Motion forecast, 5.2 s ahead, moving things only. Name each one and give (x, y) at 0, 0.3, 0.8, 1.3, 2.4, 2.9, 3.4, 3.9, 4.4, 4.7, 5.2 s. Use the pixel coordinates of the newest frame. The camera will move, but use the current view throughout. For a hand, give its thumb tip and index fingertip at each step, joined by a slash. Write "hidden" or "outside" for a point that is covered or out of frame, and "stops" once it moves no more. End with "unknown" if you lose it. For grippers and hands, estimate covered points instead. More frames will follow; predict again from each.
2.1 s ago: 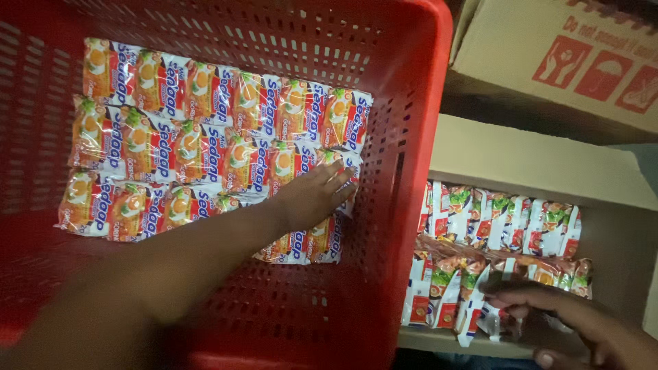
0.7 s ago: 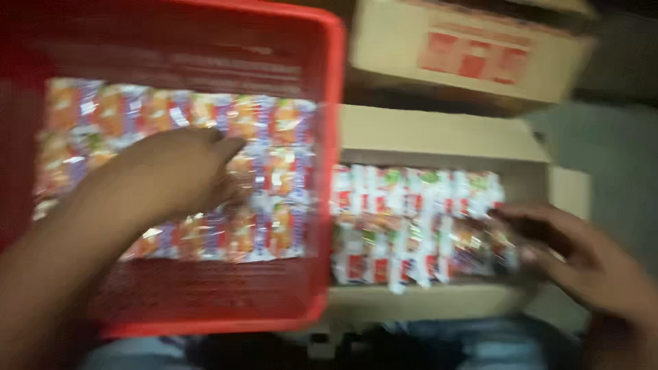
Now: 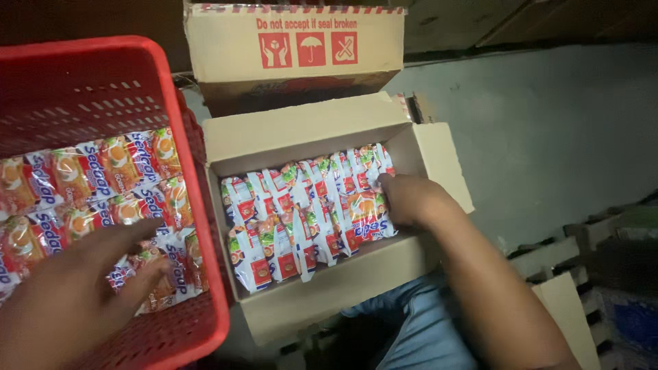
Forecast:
Mie Sedaap instant noodle packet: hidden (395, 210) (415, 153) (250, 273) (28, 288) (191, 267) (185, 259) (192, 254) (187, 259) (189, 259) (194, 256)
left hand: (163, 275)/(155, 234) (139, 256)/(131, 222) (149, 265)/(152, 223) (258, 299)/(267, 231) (70, 279)/(65, 302) (190, 282)/(183, 294) (207, 284)/(216, 269) (210, 282)/(222, 264) (185, 298)/(203, 275) (190, 292)/(217, 276) (202, 298)/(217, 270)
right hand: (392, 219)/(387, 194) (393, 222)/(389, 212) (436, 156)/(437, 140) (305, 247)/(291, 221) (381, 236)/(357, 207) (385, 238)/(361, 215) (388, 249)/(362, 221) (390, 255)/(361, 224) (390, 268)/(359, 231) (384, 267)/(356, 236) (379, 259)/(354, 228)

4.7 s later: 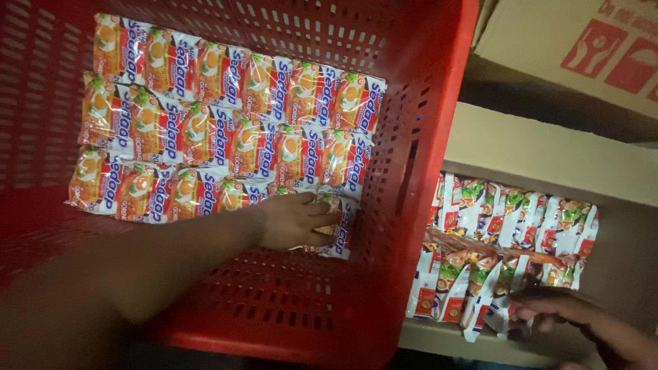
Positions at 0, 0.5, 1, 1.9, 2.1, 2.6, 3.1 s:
Mie Sedaap instant noodle packet: (331, 224) (332, 220) (327, 245) stops
Mie Sedaap instant noodle packet: (559, 273) (559, 273) (559, 273) (551, 266) (564, 266) (563, 308) (462, 281)
left hand: (302, 242)/(332, 243) (309, 253)/(332, 235) (326, 237)/(325, 209) (347, 220)/(342, 190) (347, 219)/(345, 186) (441, 317)/(464, 246) (396, 289)/(410, 219)
right hand: (556, 369)/(521, 304) (552, 356)/(529, 297) (655, 296)/(641, 261) (549, 268)/(555, 231) (567, 268)/(553, 233) (602, 300)/(586, 243) (569, 321)/(510, 235)

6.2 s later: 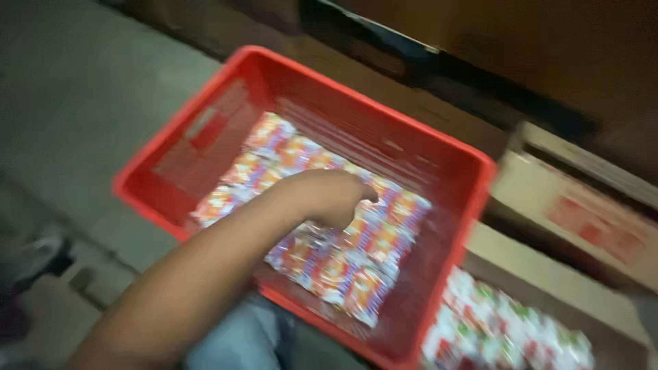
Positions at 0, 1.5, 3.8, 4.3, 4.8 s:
Mie Sedaap instant noodle packet: hidden (537, 359) (245, 167) (249, 160) (252, 173)
left hand: (337, 222)/(375, 207) (394, 295)/(426, 279) (245, 190)/(249, 182) (239, 189)/(254, 173) (244, 201)/(245, 195)

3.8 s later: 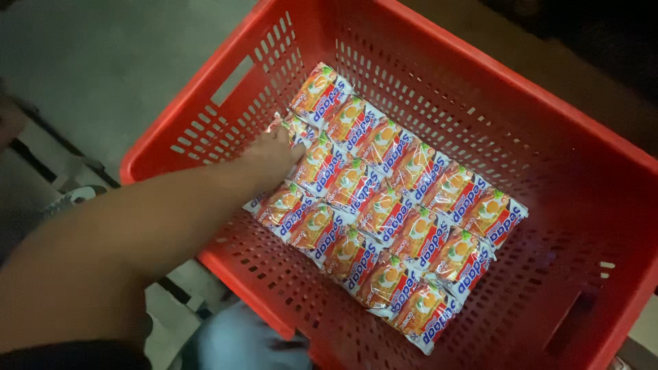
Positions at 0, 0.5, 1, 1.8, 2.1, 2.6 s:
left hand: (288, 166)/(294, 156) (282, 166)/(300, 146) (287, 188)/(289, 177) (461, 361)/(443, 329) (472, 365)/(451, 335) outside

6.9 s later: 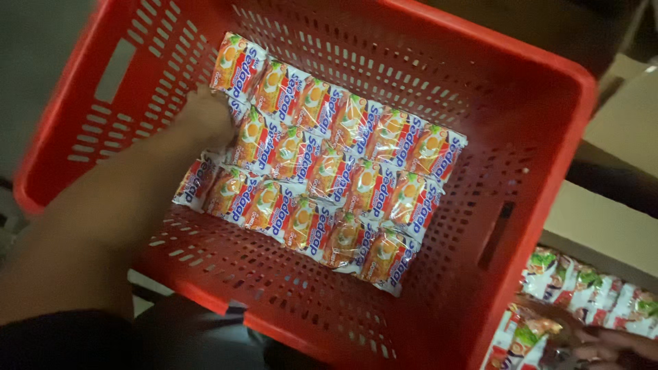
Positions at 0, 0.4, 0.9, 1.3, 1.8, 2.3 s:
Mie Sedaap instant noodle packet: hidden (528, 314) (519, 316) (575, 317) (559, 357) outside
left hand: (237, 124)/(217, 99) (322, 169)/(330, 123) (433, 273)/(422, 263) (462, 276)/(460, 250) (556, 361)/(544, 335) outside/(542, 363)
right hand: (611, 351)/(584, 332) (623, 359)/(622, 324) (549, 339)/(567, 299) (608, 336)/(611, 321) outside/(580, 319) (544, 367)/(543, 332)

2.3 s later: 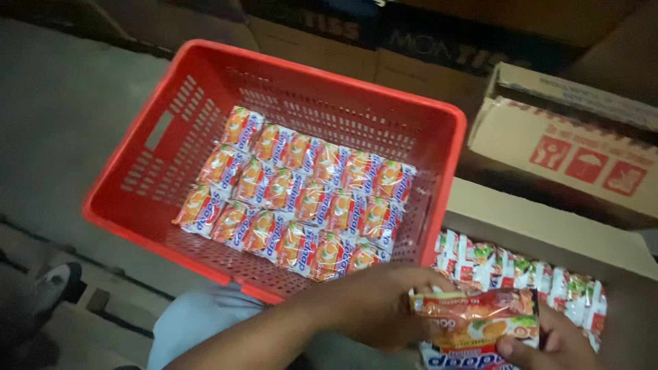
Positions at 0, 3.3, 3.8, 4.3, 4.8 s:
Mie Sedaap instant noodle packet: (476, 329) (271, 131) (274, 140) stops
Mie Sedaap instant noodle packet: hidden hidden hidden (468, 309) (512, 286)
left hand: (440, 338)/(454, 301) (280, 159)/(284, 135) (330, 216)/(340, 179) (359, 260)/(338, 253) (359, 245)/(359, 222)
right hand: (493, 343)/(494, 319) (595, 313)/(575, 307) (540, 326)/(532, 302) (480, 321)/(478, 289) (544, 314)/(532, 273)

